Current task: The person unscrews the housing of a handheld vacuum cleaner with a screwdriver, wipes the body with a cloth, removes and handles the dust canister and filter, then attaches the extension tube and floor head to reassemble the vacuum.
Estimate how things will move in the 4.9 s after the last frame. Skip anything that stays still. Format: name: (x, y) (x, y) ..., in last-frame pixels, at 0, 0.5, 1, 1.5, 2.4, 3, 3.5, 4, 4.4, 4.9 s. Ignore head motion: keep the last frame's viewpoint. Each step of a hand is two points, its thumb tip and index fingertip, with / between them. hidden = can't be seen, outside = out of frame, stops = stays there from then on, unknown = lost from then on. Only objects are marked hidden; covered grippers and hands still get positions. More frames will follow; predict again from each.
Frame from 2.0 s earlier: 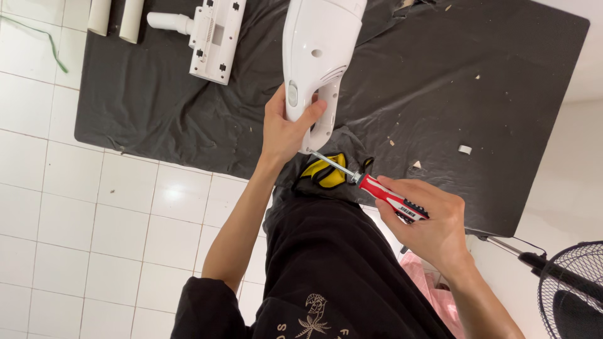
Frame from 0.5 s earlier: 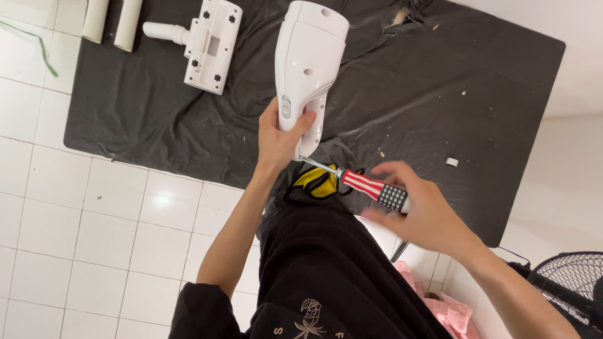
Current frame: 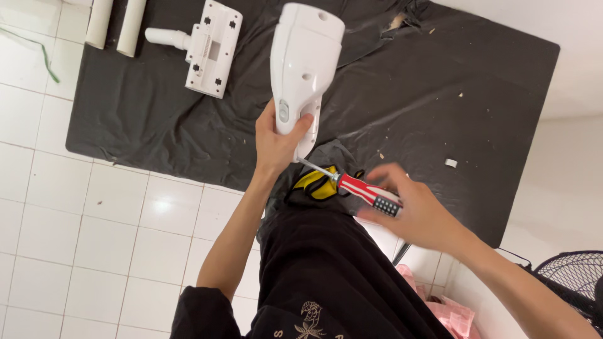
white handheld vacuum body: (304, 77) (296, 76) (298, 78) (308, 75) (291, 75) (282, 73) (284, 76) (284, 79) (289, 80) (291, 79)
left hand: (307, 117)/(300, 101) (302, 117)/(294, 102) (303, 119)/(297, 104) (310, 116)/(303, 102) (300, 114)/(294, 102) (294, 116)/(288, 103) (295, 117)/(289, 104) (295, 118)/(289, 107) (299, 121)/(291, 105) (300, 121)/(291, 103)
right hand: (365, 199)/(364, 181) (374, 188)/(373, 166) (372, 198)/(373, 176) (374, 200)/(374, 179) (375, 200)/(380, 194) (375, 205)/(378, 181) (373, 220)/(376, 174) (365, 226)/(371, 190) (367, 214)/(370, 203) (362, 208)/(363, 185)

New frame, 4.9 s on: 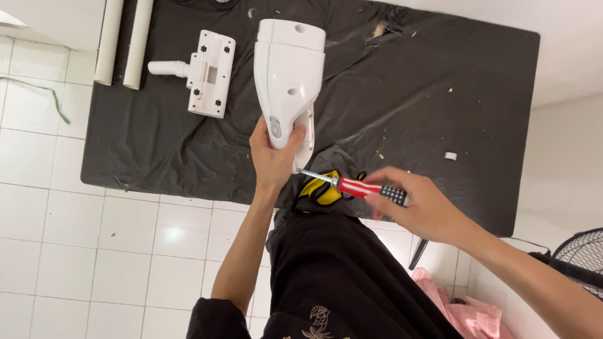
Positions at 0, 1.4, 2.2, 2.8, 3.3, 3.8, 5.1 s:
white handheld vacuum body: (288, 91) (295, 94) (291, 113) (282, 120) (281, 120) (287, 118) (287, 118)
screwdriver with stars-and-stripes handle: (353, 187) (357, 185) (355, 184) (353, 169) (334, 140) (335, 114) (340, 146)
small metal screw: hidden (273, 14) (273, 14) (273, 14) (273, 14) (274, 15) (278, 114)
left hand: (300, 129)/(290, 113) (305, 129)/(297, 113) (296, 136)/(293, 124) (284, 125)/(287, 125) (273, 123)/(265, 124) (277, 13)/outside (269, 105)/(270, 102)
right hand: (368, 204)/(367, 182) (367, 199)/(370, 179) (367, 191)/(364, 189) (349, 178)/(346, 169) (328, 150)/(327, 143) (328, 123)/(329, 117) (337, 158)/(338, 148)

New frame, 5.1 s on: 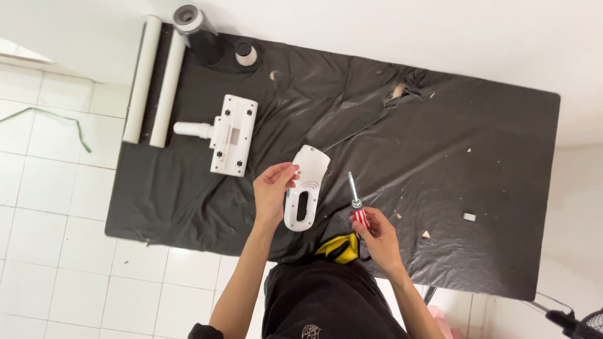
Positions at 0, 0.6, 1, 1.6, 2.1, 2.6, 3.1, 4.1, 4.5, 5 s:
white handheld vacuum body: (306, 185) (306, 185) (306, 185) (306, 185) (306, 185) (306, 185) (307, 186) (301, 171) (310, 174) (323, 177)
screwdriver with stars-and-stripes handle: (358, 209) (378, 240) (390, 274) (393, 275) (380, 272) (389, 246) (389, 259) (372, 266) (371, 264) (368, 261)
small metal screw: (298, 169) (308, 190) (326, 204) (332, 206) (327, 206) (344, 181) (352, 203) (327, 224) stops
left hand: (291, 170)/(292, 165) (303, 207)/(311, 201) (313, 226)/(322, 217) (329, 226)/(339, 220) (323, 224)/(335, 218) (304, 204)/(310, 200) (310, 202)/(303, 199) (308, 203)/(302, 187) (315, 205)/(309, 190) (321, 208)/(316, 196)
right hand: (356, 222)/(357, 211) (380, 257)/(383, 240) (393, 288)/(398, 268) (397, 288)/(403, 269) (384, 282)/(395, 272) (389, 262)/(394, 243) (388, 273)/(396, 257) (381, 281)/(382, 262) (379, 277)/(379, 259) (375, 272)/(373, 256)

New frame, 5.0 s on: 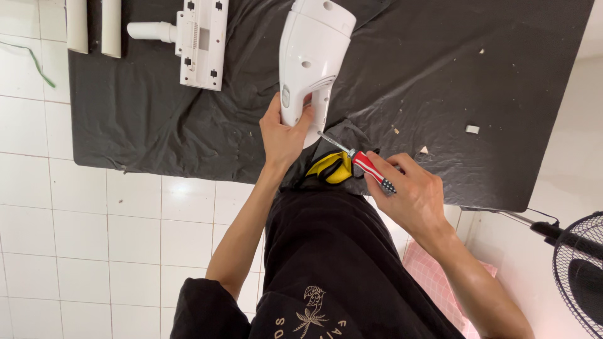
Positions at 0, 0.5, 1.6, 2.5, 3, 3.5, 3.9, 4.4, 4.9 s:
white handheld vacuum body: (310, 70) (313, 69) (292, 61) (285, 68) (297, 82) (288, 77) (282, 80) (309, 89) (306, 91)
screwdriver with stars-and-stripes handle: (362, 161) (358, 154) (355, 147) (358, 151) (354, 153) (360, 149) (368, 152) (370, 165) (372, 164)
left hand: (310, 107)/(302, 94) (309, 107)/(302, 101) (294, 98)/(285, 96) (298, 106)/(290, 88) (310, 115)/(306, 101) (302, 111)/(297, 96) (305, 121)/(296, 103) (317, 141)/(310, 118) (314, 140)/(309, 121)
right hand: (369, 173)/(368, 154) (362, 169)/(370, 145) (371, 181)/(377, 142) (373, 170)/(393, 147) (378, 178)/(370, 150) (383, 176)/(371, 145) (381, 181)/(395, 145) (388, 170)/(388, 164) (396, 170)/(389, 164)

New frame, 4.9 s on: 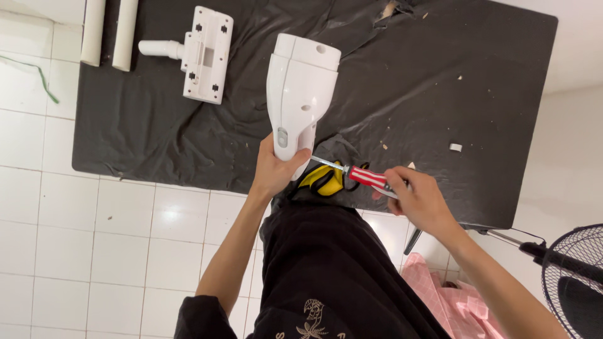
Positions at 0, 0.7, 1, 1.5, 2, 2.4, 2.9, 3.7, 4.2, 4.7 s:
white handheld vacuum body: (300, 102) (306, 92) (301, 92) (303, 91) (297, 84) (301, 86) (306, 88) (292, 84) (306, 83) (296, 76)
screwdriver with stars-and-stripes handle: (361, 175) (364, 172) (365, 171) (365, 168) (362, 168) (361, 168) (363, 169) (360, 161) (367, 158) (369, 154)
left hand: (307, 151)/(303, 134) (311, 146)/(307, 128) (310, 146)/(306, 129) (312, 144)/(307, 125) (307, 138)/(303, 122) (309, 140)/(304, 122) (311, 141)/(307, 123) (303, 136)/(298, 120) (315, 134)/(312, 116) (312, 124)/(305, 112)
right hand: (383, 181)/(376, 176) (378, 197)/(380, 165) (381, 189)/(382, 166) (382, 183)/(379, 165) (387, 187)/(380, 169) (378, 192)/(380, 160) (373, 189)/(375, 168) (375, 171)/(377, 152) (380, 171)/(380, 151) (385, 171)/(390, 152)

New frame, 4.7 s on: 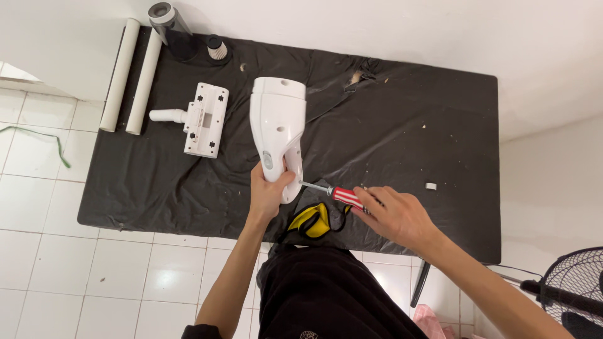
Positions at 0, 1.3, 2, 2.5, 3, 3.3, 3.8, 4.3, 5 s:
white handheld vacuum body: (278, 134) (285, 134) (301, 139) (295, 143) (257, 137) (258, 143) (261, 146) (266, 168) (276, 197)
screwdriver with stars-and-stripes handle: (343, 195) (345, 201) (352, 212) (350, 214) (371, 213) (359, 220) (367, 217) (359, 185) (364, 179)
left hand: (293, 173)/(287, 163) (298, 181)/(290, 174) (302, 189)/(299, 176) (300, 193)/(296, 179) (269, 186)/(266, 181) (269, 193)/(266, 185) (269, 195)/(267, 186) (269, 207)/(268, 200) (282, 229)/(280, 221)
right hand: (359, 210)/(360, 192) (380, 217)/(357, 204) (364, 228)/(368, 211) (365, 219)/(365, 219) (388, 224)/(382, 204) (379, 231)/(370, 214) (386, 227)/(379, 207) (365, 194)/(361, 185) (358, 183)/(368, 170)

